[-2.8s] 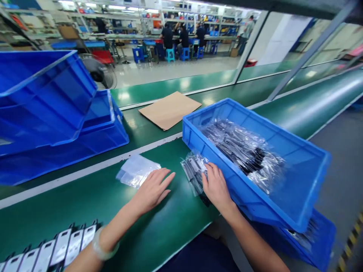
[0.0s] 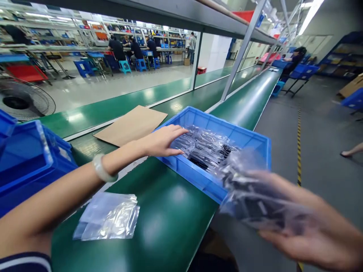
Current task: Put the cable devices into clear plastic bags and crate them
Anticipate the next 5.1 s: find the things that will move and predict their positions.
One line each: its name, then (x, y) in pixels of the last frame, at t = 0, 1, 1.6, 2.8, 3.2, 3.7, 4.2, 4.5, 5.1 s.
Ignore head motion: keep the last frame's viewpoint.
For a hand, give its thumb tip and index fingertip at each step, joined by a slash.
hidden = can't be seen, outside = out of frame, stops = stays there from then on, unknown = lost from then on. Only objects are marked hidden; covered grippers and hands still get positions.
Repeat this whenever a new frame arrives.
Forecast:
bundle of bagged cable devices: (258, 198) (208, 172) (206, 168) hidden hidden hidden hidden hidden hidden
left hand: (183, 155)/(190, 134) (194, 152)/(213, 143) (191, 149)/(206, 138) (194, 136)/(193, 139) (195, 137)/(195, 138) (197, 134)/(197, 135) (200, 131)/(201, 133) (199, 130)/(197, 132) (200, 128)/(198, 130)
right hand: (263, 213)/(250, 165) (198, 172)/(196, 162) (190, 171)/(191, 151) (210, 149)/(213, 152) (213, 144)/(215, 145) (213, 143)/(216, 144) (216, 139)/(218, 141) stops

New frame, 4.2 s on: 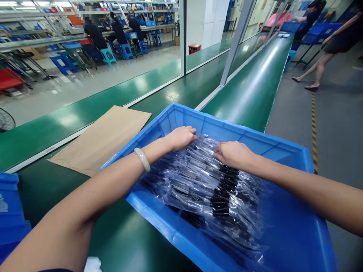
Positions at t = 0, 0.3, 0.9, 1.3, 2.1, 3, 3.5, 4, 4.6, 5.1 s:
left hand: (192, 141)/(194, 142) (191, 138)/(189, 140) (193, 135)/(191, 137) (192, 134)/(192, 135) (201, 130)/(199, 132) (198, 128)/(197, 130) (171, 187)/(174, 186) (165, 182)/(165, 186) (163, 194)/(162, 191) (164, 192)/(163, 197)
right hand: (217, 153)/(220, 154) (217, 153)/(219, 156) (219, 150)/(221, 152) (221, 147)/(223, 150) (233, 141)/(234, 143) (226, 143)/(225, 140) (205, 192)/(215, 186) (203, 206)/(211, 200) (208, 210)/(212, 209) (207, 206)/(210, 207)

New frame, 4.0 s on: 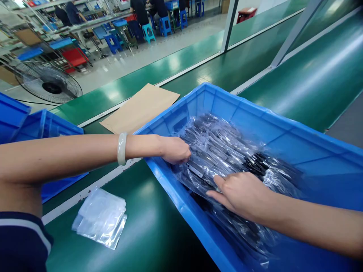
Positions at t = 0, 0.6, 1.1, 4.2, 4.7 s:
black cable device with white label: hidden hidden hidden outside (147, 264)
left hand: (181, 160)/(180, 164) (177, 169)/(177, 166) (179, 168)/(177, 172) outside (123, 237)/(125, 230)
right hand: (213, 191)/(223, 189) (217, 196)/(222, 197) (217, 193)/(220, 195) outside outside

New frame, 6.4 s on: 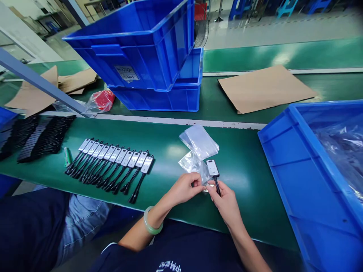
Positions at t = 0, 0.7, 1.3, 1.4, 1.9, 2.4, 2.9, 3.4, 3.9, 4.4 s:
black cable device with white label: (213, 169) (222, 173) (216, 200) (215, 197) (218, 194) (207, 190) (208, 195) (235, 187) (263, 179) (219, 183)
clear plastic bag: (199, 171) (203, 179) (206, 177) (206, 176) (209, 181) (202, 189) (207, 188) (212, 179) (261, 168) (221, 178)
left hand: (206, 187)/(197, 189) (197, 179)/(197, 181) (207, 187)/(207, 191) (209, 188)/(208, 192) (218, 204)/(215, 201) (205, 196)/(207, 182) (207, 192)/(209, 196) (219, 196)/(217, 195) (153, 174)/(149, 175) (224, 175)/(226, 175)
right hand: (208, 186)/(208, 186) (222, 191)/(217, 188) (225, 222)/(217, 217) (224, 217)/(216, 215) (218, 200)/(222, 192) (213, 203)/(209, 194) (215, 202)/(210, 195) (221, 200)/(220, 196) (266, 184)/(263, 182) (234, 205)/(235, 192)

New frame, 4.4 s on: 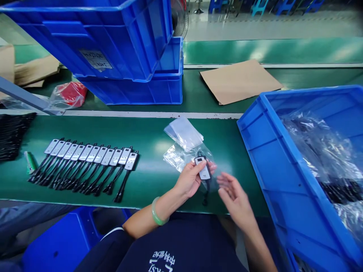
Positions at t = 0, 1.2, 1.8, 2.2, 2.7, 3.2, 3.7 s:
black cable device with white label: (203, 170) (199, 173) (200, 173) (194, 167) (189, 167) (203, 179) (202, 185)
clear plastic bag: (204, 165) (198, 169) (200, 168) (199, 169) (198, 174) (211, 180) (214, 186)
left hand: (207, 161)/(209, 162) (212, 182)/(213, 178) (198, 171)/(202, 171) (195, 167)/(197, 164) (207, 180)/(208, 178) (196, 164)/(202, 164) (197, 161)/(200, 168)
right hand: (217, 188)/(218, 177) (214, 181)/(214, 179) (220, 187)/(219, 180) (202, 199)/(201, 199) (212, 192)/(219, 180) (226, 195)/(222, 197) (238, 200)/(236, 197)

